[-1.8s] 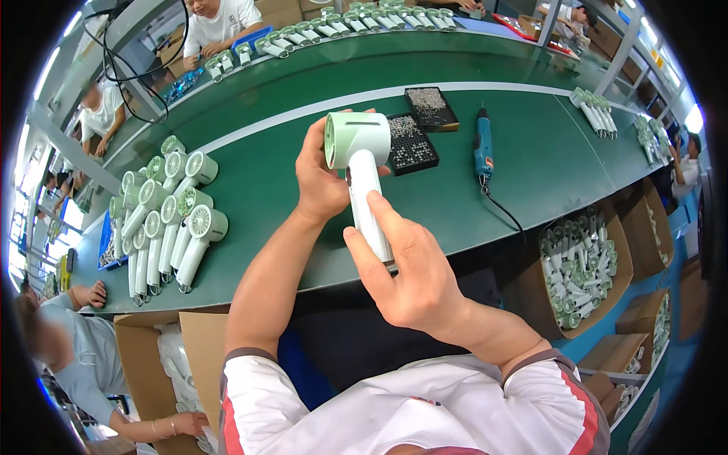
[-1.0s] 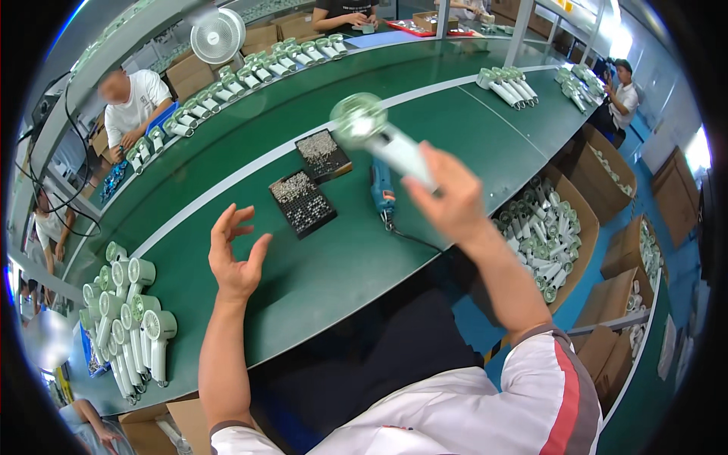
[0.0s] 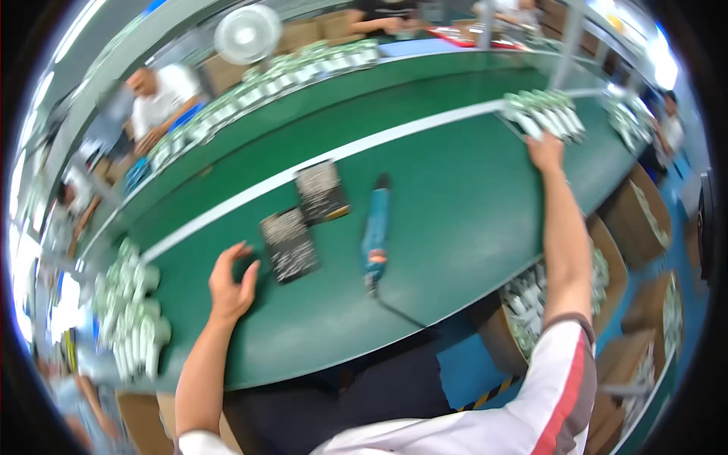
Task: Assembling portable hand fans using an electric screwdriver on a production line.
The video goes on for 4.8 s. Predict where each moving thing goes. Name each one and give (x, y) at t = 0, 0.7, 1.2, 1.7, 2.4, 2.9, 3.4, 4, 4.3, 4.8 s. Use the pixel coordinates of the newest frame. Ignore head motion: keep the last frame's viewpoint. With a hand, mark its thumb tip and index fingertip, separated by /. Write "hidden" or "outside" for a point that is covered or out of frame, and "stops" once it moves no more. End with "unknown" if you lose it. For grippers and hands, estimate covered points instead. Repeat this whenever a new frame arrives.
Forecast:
white and green hand fan: (522, 119) (541, 122) (533, 127) stops
white and green hand fan: (154, 345) (153, 336) (160, 327) (219, 288) (218, 314) (236, 295) (231, 244) (263, 243) (260, 250) (260, 248)
teal electric screwdriver: (377, 231) (377, 231) (377, 231) (377, 231) (377, 231) (377, 231) (386, 233) (412, 204) (336, 130) (274, 186)
left hand: (251, 265)/(241, 244) (157, 339)/(141, 325) (172, 338)/(157, 325) (233, 281)/(225, 270) (238, 329)/(237, 292) (262, 315)/(269, 301) (247, 247)/(257, 246) (274, 250)/(284, 251) (275, 254)/(283, 255) (272, 255)/(280, 259)
right hand: (528, 134)/(541, 123) (547, 141)/(562, 132) (531, 235)/(532, 220) (272, 353)/(268, 307) (284, 350)/(276, 329) (292, 338)/(282, 321) (401, 219)/(376, 193) (404, 198)/(377, 180) (323, 117)/(313, 86) (248, 171)/(255, 173)

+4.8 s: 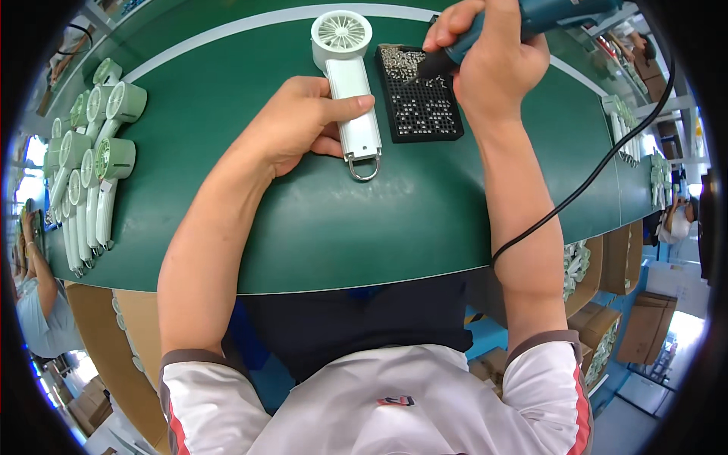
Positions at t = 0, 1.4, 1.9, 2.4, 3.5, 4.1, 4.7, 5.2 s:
teal electric screwdriver: (512, 23) (483, 17) (487, 14) (537, 53) (488, 59) (577, 78) (568, 70) (608, 68)
right hand: outside outside outside (575, 14)/outside (431, 36)/(403, 66) (586, 48)/(543, 19) (546, 35)/(511, 20) (576, 35)/(562, 23)

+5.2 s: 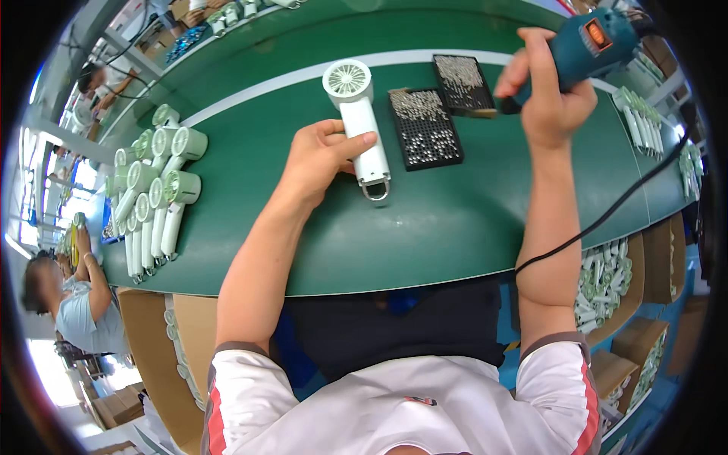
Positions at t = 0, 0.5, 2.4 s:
white and green hand fan: (358, 121) (343, 102) (360, 222)
teal electric screwdriver: (565, 59) (529, 150) (514, 179)
left hand: (375, 136)/(362, 131) (347, 131)/(365, 100) (345, 225)/(347, 236)
right hand: (529, 40)/(518, 33) (541, 141)/(525, 122) (523, 179)/(493, 156)

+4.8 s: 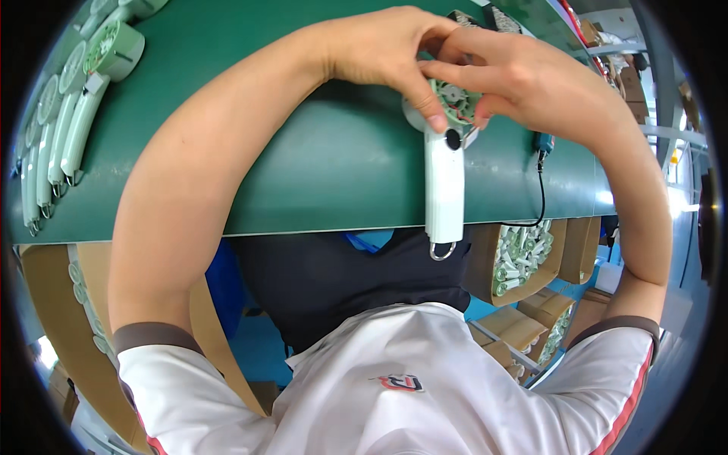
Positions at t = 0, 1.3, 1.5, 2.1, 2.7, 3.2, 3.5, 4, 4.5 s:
teal electric screwdriver: (545, 141) (600, 123) (634, 119) (605, 65) (565, 41) (561, 37) (560, 36) (547, 23) (566, 23)
left hand: (439, 131)/(482, 78) (424, 139)/(457, 90) (419, 143)/(449, 90) (436, 149)/(460, 98) (431, 150)/(456, 94) (440, 145)/(459, 94) stops
right hand: (489, 106)/(430, 72) (588, 109)/(596, 91) (643, 104)/(644, 89) (623, 29)/(609, 19) (562, 1)/outside outside outside outside outside

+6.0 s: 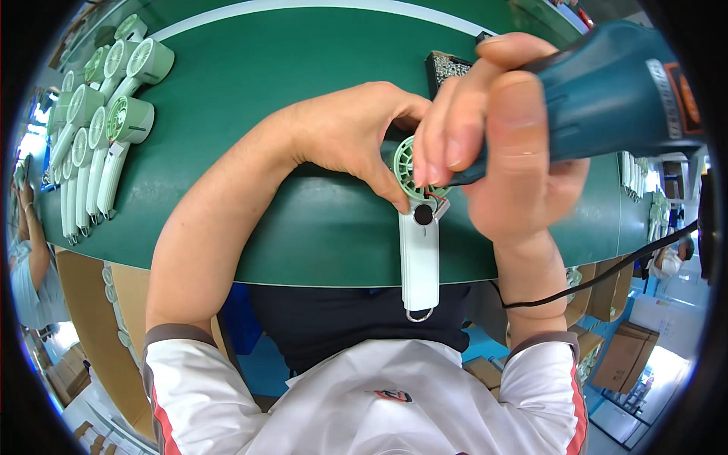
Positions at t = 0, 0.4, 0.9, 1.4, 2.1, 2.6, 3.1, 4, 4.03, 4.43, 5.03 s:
teal electric screwdriver: (574, 105) (574, 105) (622, 127) (584, 68) (558, 57) (561, 56) (567, 56) (554, 48) (553, 48) (551, 52) (548, 46)
right hand: (534, 79)/(477, 17) (443, 106)/(443, 114) (517, 118)/(508, 74) (558, 37)/(541, 26) (518, 28)/(501, 27) (521, 26)/(507, 30) (529, 28)/(515, 29) (505, 19)/(499, 23) (508, 19)/(501, 24) (505, 18)/(503, 24) (502, 19)/(497, 24)

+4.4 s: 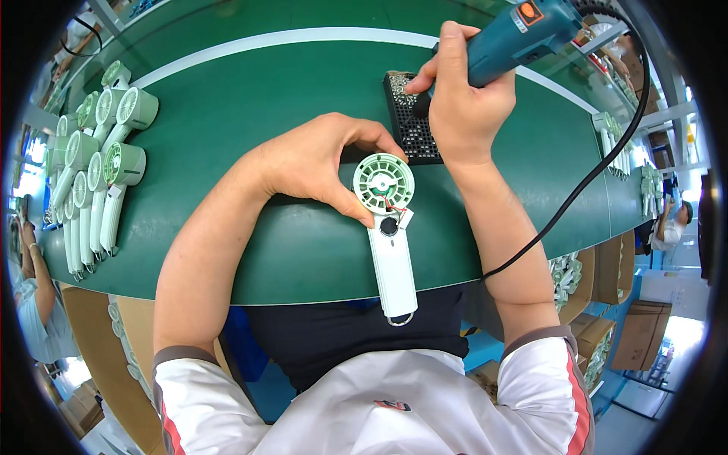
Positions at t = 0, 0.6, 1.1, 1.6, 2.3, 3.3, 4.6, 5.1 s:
teal electric screwdriver: (495, 51) (490, 46) (502, 48) (561, 95) (511, 78) (552, 62) (498, 48) (554, 80)
right hand: (444, 29)/(445, 34) (440, 30)/(439, 36) (449, 30)/(443, 33) (572, 55)/(519, 21) (443, 55)/(430, 36) (522, 30)/(506, 30) (448, 36)/(444, 37) (561, 43)/(521, 20)

